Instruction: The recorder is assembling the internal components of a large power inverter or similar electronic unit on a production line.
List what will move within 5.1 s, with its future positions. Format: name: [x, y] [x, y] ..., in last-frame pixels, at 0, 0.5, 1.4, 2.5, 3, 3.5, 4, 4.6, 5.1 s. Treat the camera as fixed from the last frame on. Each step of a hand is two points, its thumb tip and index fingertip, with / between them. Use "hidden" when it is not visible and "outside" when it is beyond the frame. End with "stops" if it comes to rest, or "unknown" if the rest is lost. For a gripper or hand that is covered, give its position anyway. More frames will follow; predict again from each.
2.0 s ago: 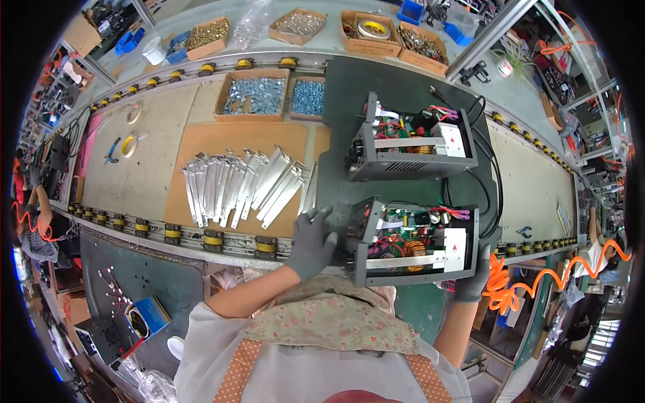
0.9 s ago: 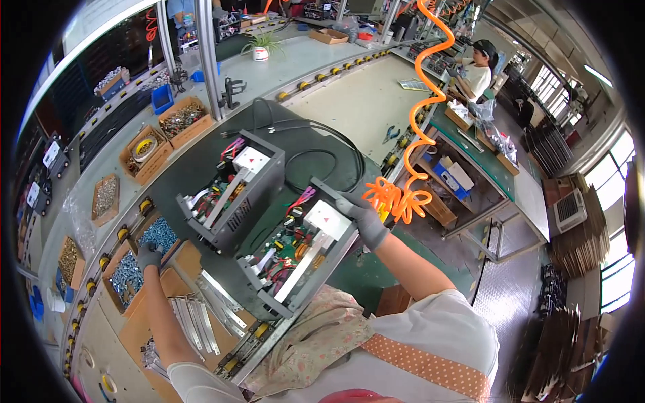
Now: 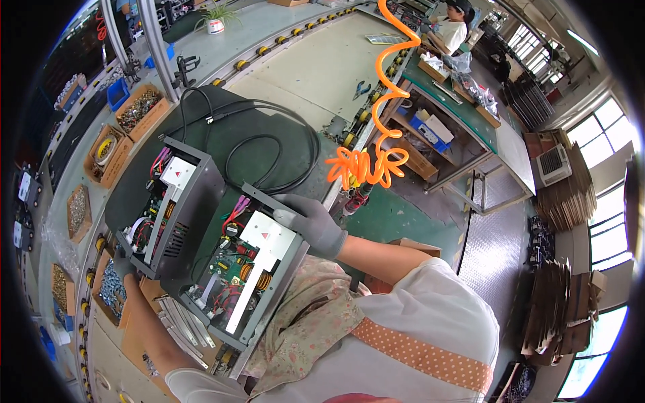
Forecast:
red pneumatic screwdriver: [354, 201] [354, 201] [406, 170] [357, 185] [358, 180] [372, 152] [347, 169] [300, 219] [278, 225]
dark green pallet tray: [217, 222] [208, 239] stops
left hand: [128, 249]/[125, 245] [101, 270]/[104, 264] [132, 321]/[133, 310] [237, 306]/[260, 303] [217, 302]/[247, 296] [254, 275]/[245, 289] [254, 274]/[249, 290] [259, 272]/[251, 287] [258, 276]/[254, 290]
right hand: [278, 215]/[273, 202] [336, 224]/[327, 227] [399, 169]/[397, 149] [409, 144]/[376, 131] [413, 145]/[379, 127] [426, 108]/[386, 78] [366, 145]/[303, 130] [287, 299]/[180, 295] [265, 332]/[180, 314]

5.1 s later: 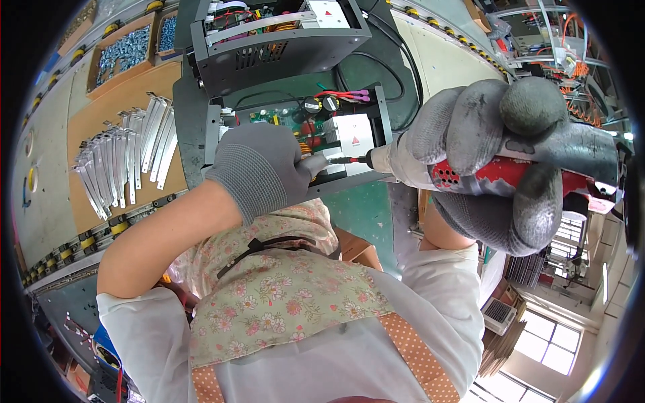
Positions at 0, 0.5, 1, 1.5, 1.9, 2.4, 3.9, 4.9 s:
open gray inverter chassis: [304, 136] [315, 136] [300, 136] [280, 139] [286, 144] [280, 140] [298, 157] [298, 157]
red pneumatic screwdriver: [484, 166] [512, 162] [524, 141] [541, 131] [505, 101] [497, 121] [536, 158] [498, 178]
left hand: [304, 165]/[282, 173] [323, 162]/[294, 173] [316, 161]/[285, 171] [305, 158]/[272, 161] [291, 161]/[276, 167] [300, 158]/[275, 162] [273, 87]/[276, 97] [276, 107]/[294, 81]
right hand: [532, 262]/[568, 171] [495, 238]/[520, 129] [484, 181]/[512, 92] [471, 149]/[513, 89] [399, 86]/[420, 75] [381, 128]/[410, 68] [547, 140]/[547, 107] [544, 186]/[547, 129]

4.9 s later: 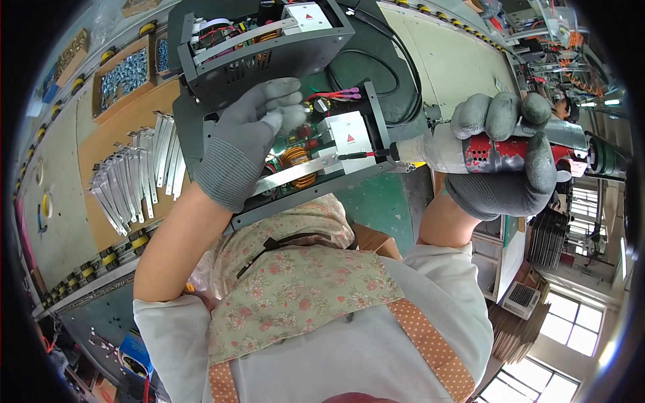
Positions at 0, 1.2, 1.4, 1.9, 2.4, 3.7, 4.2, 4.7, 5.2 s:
red pneumatic screwdriver: [494, 154] [438, 136] [442, 124] [455, 137] [460, 140] [500, 57] [484, 28] [481, 36] [484, 39]
left hand: [276, 113]/[290, 86] [279, 91]/[289, 79] [278, 91]/[288, 78] [276, 88]/[286, 77] [273, 91]/[284, 74] [161, 20]/[180, 19] [243, 39]/[270, 64] [261, 36]/[275, 53] [250, 24]/[236, 30]
right hand: [542, 157]/[536, 98] [488, 143]/[454, 60] [478, 123]/[442, 47] [482, 135]/[473, 61] [478, 148]/[471, 51] [537, 61]/[527, 21] [545, 44]/[537, 9] [538, 47]/[537, 12] [535, 45]/[527, 22]

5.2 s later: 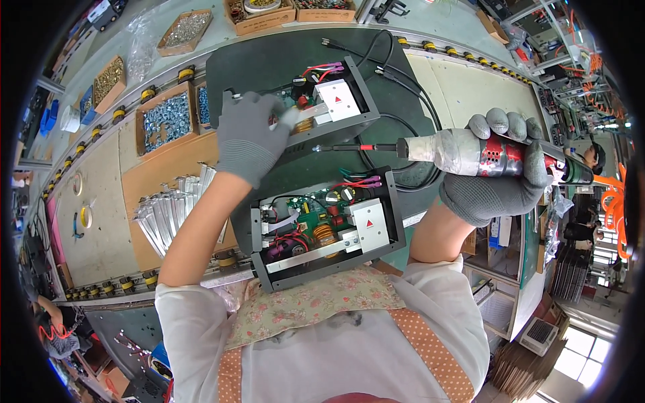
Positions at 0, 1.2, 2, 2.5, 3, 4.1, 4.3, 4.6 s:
open gray inverter chassis: [307, 109] [302, 104] [300, 112] [301, 109] [297, 109] stops
red pneumatic screwdriver: [489, 156] [419, 76] [362, 44] [364, 45] [358, 31] [447, 95] [455, 97] [462, 105]
left hand: [289, 110]/[276, 110] [297, 120]/[283, 124] [308, 120]/[289, 126] [305, 121]/[293, 124] [308, 119]/[290, 127] [239, 95]/[234, 99] [243, 93]/[237, 100] [243, 89]/[237, 96]
right hand: [539, 159]/[537, 134] [425, 50]/[413, 37] [330, 14]/outside [326, 39]/[349, 13] [316, 28]/[320, 23] [481, 59]/[470, 34] [485, 79]/[483, 57] [482, 89]/[485, 64]

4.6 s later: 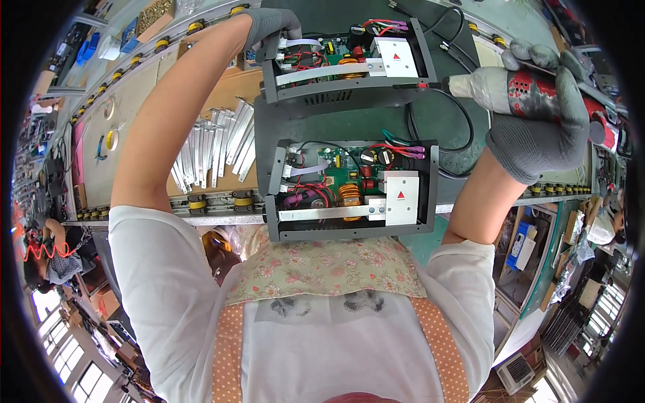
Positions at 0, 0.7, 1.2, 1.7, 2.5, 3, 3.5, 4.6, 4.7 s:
open gray inverter chassis: [348, 62] [349, 64] [356, 51] [356, 51] [356, 51] [351, 58] [352, 57] [351, 65] [352, 64]
red pneumatic screwdriver: [529, 96] [529, 101] [543, 101] [555, 135] [549, 137] [508, 54] [479, 24] outside outside
left hand: [295, 31]/[288, 37] [302, 41]/[288, 42] [344, 67]/[354, 52] [341, 64]/[345, 56] [333, 49]/[345, 59] [327, 71]/[326, 63] [328, 71]/[326, 64] [325, 72]/[326, 63] [323, 71]/[324, 63]
right hand: [553, 86]/[560, 62] [560, 95]/[561, 69] [576, 95]/[569, 67] unknown

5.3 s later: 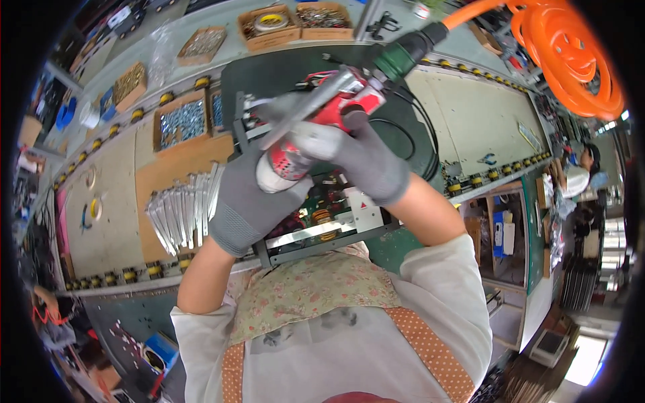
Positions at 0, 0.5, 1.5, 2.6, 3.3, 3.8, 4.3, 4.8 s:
red pneumatic screwdriver: [317, 131] [354, 215] [368, 214] [364, 221] [363, 217] [365, 220] [358, 221] [355, 218]
left hand: [306, 187]/[291, 147] [319, 228]/[323, 203] [275, 248]/[247, 216] [263, 245]/[248, 222] [266, 245]/[251, 226] [267, 248]/[254, 227] [269, 244]/[254, 227] [268, 242]/[250, 224]
right hand: [295, 138]/[285, 124] [359, 243]/[341, 200] [386, 227]/[373, 191] [392, 229]/[370, 192] [386, 229]/[365, 192] [385, 234]/[364, 195] [374, 234]/[352, 197] [380, 219]/[358, 193]

